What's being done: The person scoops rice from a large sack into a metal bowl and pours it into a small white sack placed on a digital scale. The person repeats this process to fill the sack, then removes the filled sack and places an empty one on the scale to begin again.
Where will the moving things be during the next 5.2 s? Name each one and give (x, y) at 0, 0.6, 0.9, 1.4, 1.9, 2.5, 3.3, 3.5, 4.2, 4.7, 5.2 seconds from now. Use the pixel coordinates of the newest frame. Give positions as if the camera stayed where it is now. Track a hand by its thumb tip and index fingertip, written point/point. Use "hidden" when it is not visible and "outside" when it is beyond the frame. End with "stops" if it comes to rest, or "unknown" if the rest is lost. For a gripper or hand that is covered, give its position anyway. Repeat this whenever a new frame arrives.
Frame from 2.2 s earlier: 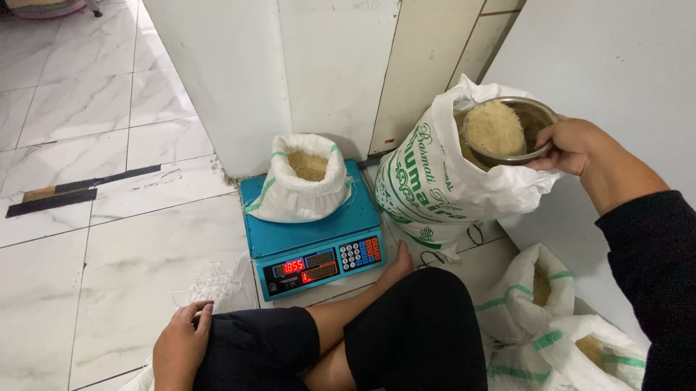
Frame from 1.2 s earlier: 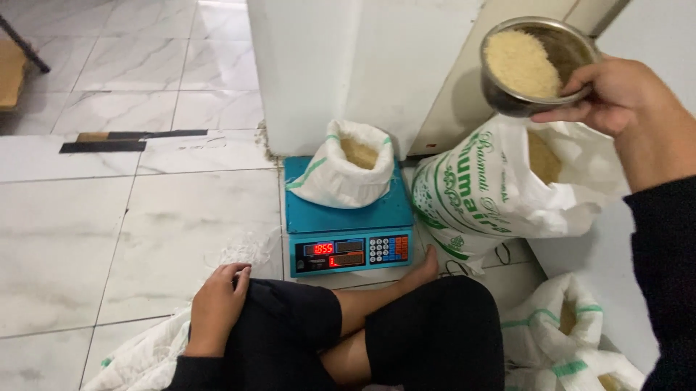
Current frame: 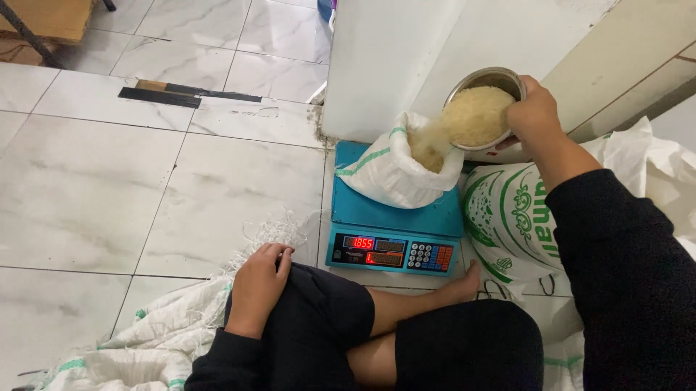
metal bowl: (485, 109) (489, 106) (490, 106) (486, 105) (483, 105) (482, 106) (484, 105) (493, 102) outside (653, 197) hidden
right hand: (516, 112)/(504, 81) (523, 109)/(513, 76) (520, 110)/(513, 76) (522, 108)/(505, 74) (520, 108)/(505, 73) (512, 108)/(502, 75) (518, 107)/(508, 73) (524, 116)/(516, 79) outside (678, 202)/(657, 158) unknown

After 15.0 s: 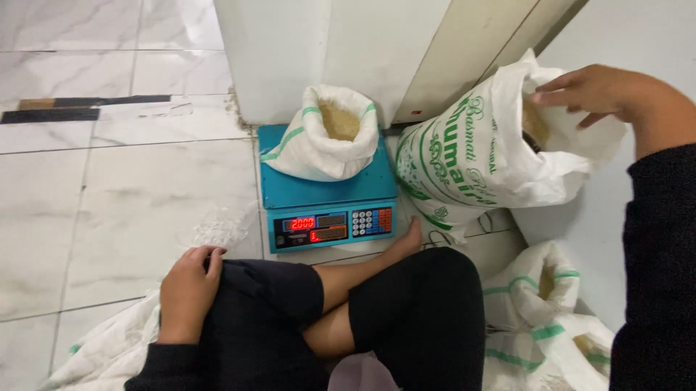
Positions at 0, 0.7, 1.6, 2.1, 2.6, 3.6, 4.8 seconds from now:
small white sack of rice with green stripe: (326, 135) (326, 135) (333, 140) (418, 231) (532, 318) (590, 270) (486, 251)
left hand: (218, 254)/(222, 252) (226, 244)/(232, 244) (283, 133)/(293, 132) (340, 208)/(355, 208) (480, 258)/(492, 269) (529, 208)/(538, 222) (464, 287)/(478, 282)

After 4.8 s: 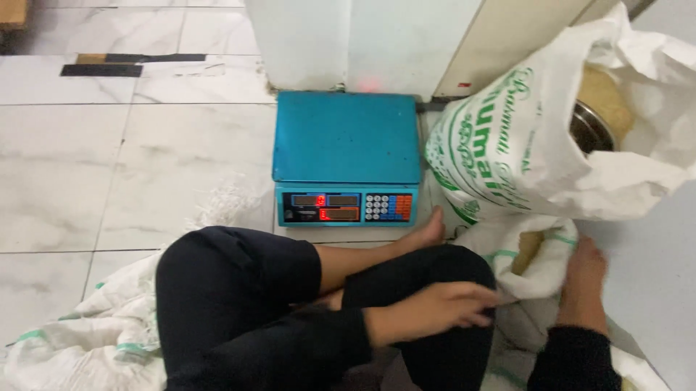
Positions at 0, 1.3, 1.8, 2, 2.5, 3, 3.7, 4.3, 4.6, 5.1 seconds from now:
empty white sack with frayed edge: (82, 358) (82, 358) (82, 358) (100, 340) outside (322, 225) (366, 253) (360, 262) (340, 260) (350, 269)
left hand: (476, 304)/(497, 300) (194, 286)/(201, 263) (58, 346)/(6, 380) (44, 356)/(25, 362) outside (260, 237)/(270, 211) (313, 246)/(315, 235) (284, 296)/(291, 251) (267, 256)/(263, 237) (282, 277)/(282, 287)
right hand: (571, 245)/(575, 250) (392, 240)/(392, 232) (389, 241)/(388, 232) (392, 244)/(386, 234) (374, 244)/(368, 240) (367, 242)/(376, 212) (441, 255)/(442, 241) (447, 266)/(429, 254) (396, 325)/(404, 255) (415, 271)/(415, 249)

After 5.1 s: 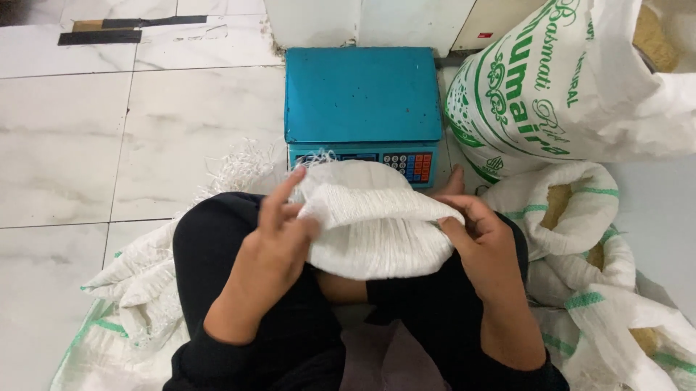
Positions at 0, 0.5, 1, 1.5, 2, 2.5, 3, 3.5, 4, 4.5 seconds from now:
empty white sack with frayed edge: (372, 220) (374, 228) (396, 234) (360, 235) (367, 222) (382, 72) (369, 68) (376, 74) (371, 75) (369, 73)
left hand: (306, 226)/(307, 235) (340, 229)/(353, 208) (313, 230)/(348, 198) (323, 241)/(342, 213) (320, 245)/(326, 202) (327, 96)/(338, 23) (344, 89)/(369, 34) (326, 87)/(349, 34) (332, 79)/(353, 41) (334, 103)/(316, 91)
right hand: (440, 219)/(439, 198) (377, 249)/(363, 227) (396, 272)/(412, 189) (400, 260)/(441, 218) (418, 233)/(420, 214) (445, 31)/(461, 26) (368, 100)/(363, 88) (370, 105)/(365, 95) (394, 107)/(389, 56) (396, 100)/(406, 37)

